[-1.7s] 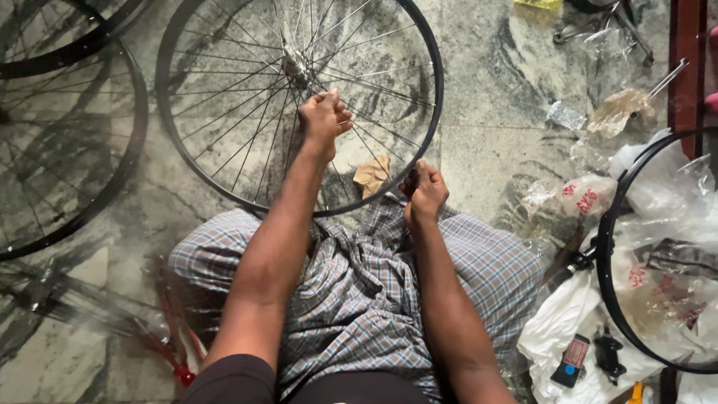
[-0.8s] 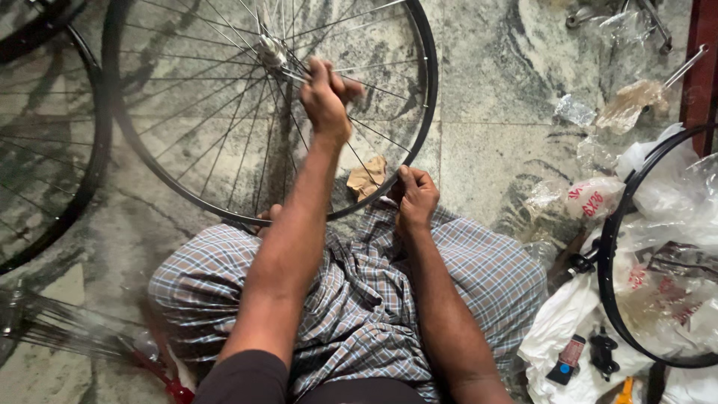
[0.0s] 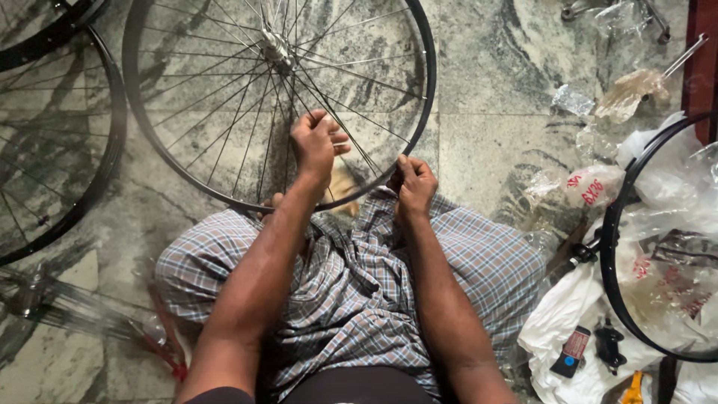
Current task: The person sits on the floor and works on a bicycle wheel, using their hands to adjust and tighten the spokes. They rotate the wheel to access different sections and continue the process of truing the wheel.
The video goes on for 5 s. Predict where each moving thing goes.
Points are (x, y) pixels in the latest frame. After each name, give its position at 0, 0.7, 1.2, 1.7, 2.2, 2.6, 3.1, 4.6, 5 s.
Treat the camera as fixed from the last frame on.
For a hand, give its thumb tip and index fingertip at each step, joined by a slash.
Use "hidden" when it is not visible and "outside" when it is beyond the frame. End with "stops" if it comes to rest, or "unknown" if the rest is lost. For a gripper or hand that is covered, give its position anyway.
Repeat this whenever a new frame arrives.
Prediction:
black-rimmed bicycle wheel with silver hub: (279, 55) (280, 53) (283, 50) (288, 53) (292, 56) (290, 55) (289, 54) (291, 54) (295, 54)
left hand: (325, 117)/(327, 116) (323, 83)/(313, 77) (324, 99)/(315, 89) (344, 116)/(349, 125) (362, 170)/(356, 177) (376, 166)/(363, 162) (377, 152)/(368, 153) (380, 157)/(371, 155) (384, 159)/(374, 161)
right hand: (402, 157)/(401, 162) (410, 158)/(407, 163) (409, 154)/(406, 158) (411, 154)/(406, 156) (412, 154)/(407, 156) (406, 175)/(405, 170) (389, 187)/(392, 182) stops

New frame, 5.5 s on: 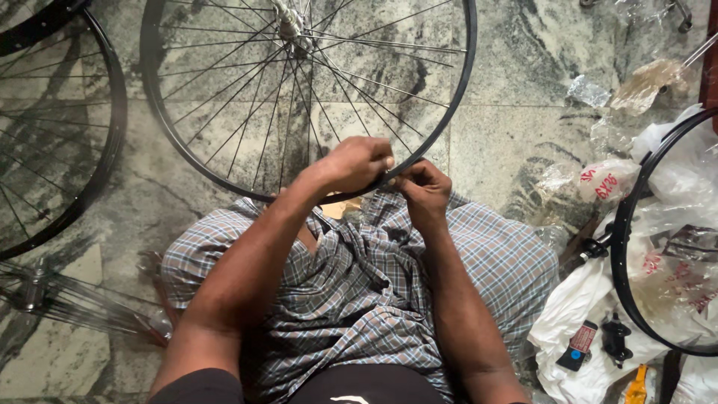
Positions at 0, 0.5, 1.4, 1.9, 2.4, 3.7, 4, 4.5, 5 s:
black-rimmed bicycle wheel with silver hub: (303, 43) (304, 43) (305, 43) (304, 48) (303, 47) (278, 50) (281, 51) (283, 55) (287, 57)
right hand: (397, 177)/(402, 173) (399, 180)/(403, 175) (403, 179)/(406, 176) (403, 179)/(406, 177) (402, 180)/(405, 177) (420, 179)/(414, 169) (435, 172)/(435, 160) (411, 182)/(410, 174) (400, 182)/(402, 181)

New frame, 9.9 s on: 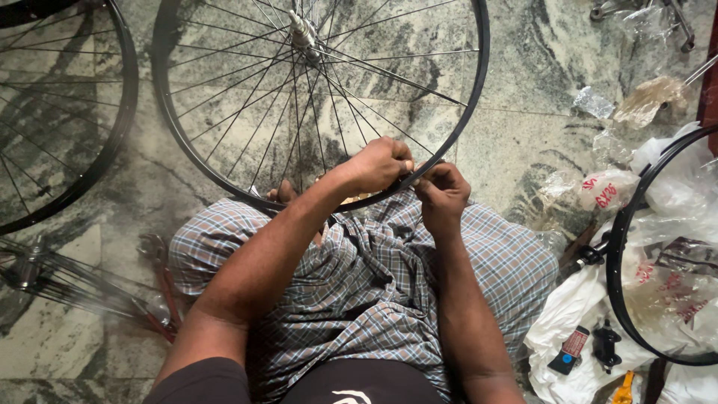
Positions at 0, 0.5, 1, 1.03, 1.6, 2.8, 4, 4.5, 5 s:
black-rimmed bicycle wheel with silver hub: (314, 49) (314, 49) (313, 48) (315, 52) (310, 49) (311, 40) (315, 47) (329, 48) (330, 54)
left hand: (410, 164)/(408, 171) (402, 168)/(399, 159) (399, 163)/(395, 173) (400, 165)/(396, 175) (401, 163)/(395, 169) (407, 160)/(403, 170) (407, 167)/(406, 169) (413, 171)/(420, 170) (428, 171)/(427, 169)
right hand: (418, 177)/(426, 175) (415, 179)/(423, 177) (412, 180)/(419, 178) (413, 181)/(420, 180) (402, 178)/(410, 170) (410, 180)/(411, 179) (394, 86)/(399, 92) outside outside

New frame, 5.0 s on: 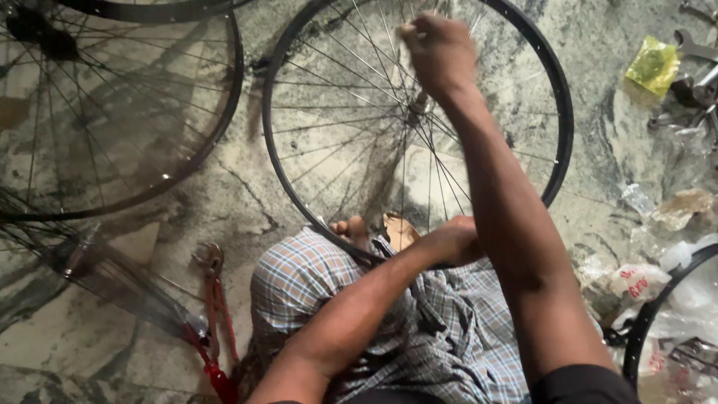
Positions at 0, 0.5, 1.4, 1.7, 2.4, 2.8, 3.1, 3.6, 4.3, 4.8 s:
left hand: (492, 247)/(487, 242) (471, 239)/(465, 239) (459, 224)/(449, 225) (465, 225)/(456, 235) (480, 229)/(470, 239) (479, 229)/(470, 239) (477, 218)/(466, 221) (474, 225)/(466, 227) (474, 223)/(459, 229) (481, 227)/(466, 235)
right hand: (409, 34)/(411, 41) (467, 258)/(471, 252) (453, 240)/(457, 239) (461, 243)/(464, 240) (472, 247)/(474, 246) (472, 247)/(472, 244) (477, 243)/(481, 244) (474, 241)/(477, 243) (471, 242)/(477, 242) (465, 246)/(478, 242)

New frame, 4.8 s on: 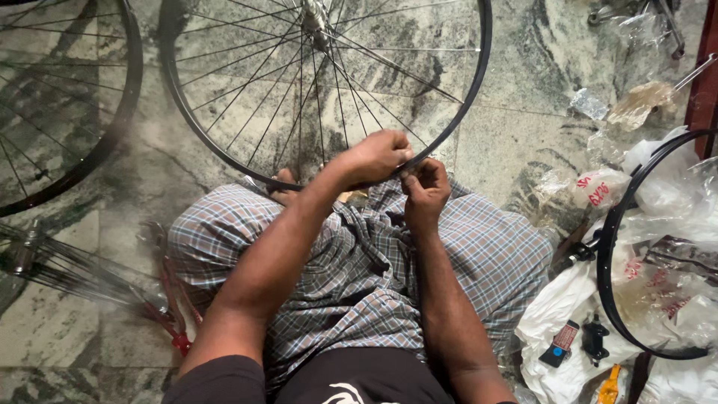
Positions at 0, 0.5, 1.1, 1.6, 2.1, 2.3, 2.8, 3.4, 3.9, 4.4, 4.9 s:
black-rimmed bicycle wheel with silver hub: (322, 36) (322, 37) (331, 53) (349, 96) (379, 124) (385, 122) (378, 117) (382, 106) (383, 109) (385, 108) (382, 98)
left hand: (415, 151)/(405, 164) (408, 150)/(395, 163) (392, 188)/(382, 189) (393, 219)/(391, 218) (400, 247)/(397, 248) (400, 248)/(395, 246) (390, 252)/(386, 251) (389, 256)/(387, 254) (400, 251)/(383, 253) (373, 210)/(388, 206) outside
right hand: (407, 175)/(417, 168) (405, 178)/(414, 172) (402, 123)/(416, 117) (384, 132)/(402, 153) (423, 175)/(412, 184) (417, 186)/(423, 190) (376, 97)/(388, 78) (374, 88)/(377, 90) (374, 89)/(376, 94) (375, 94)/(377, 95) (385, 39)/(382, 56)

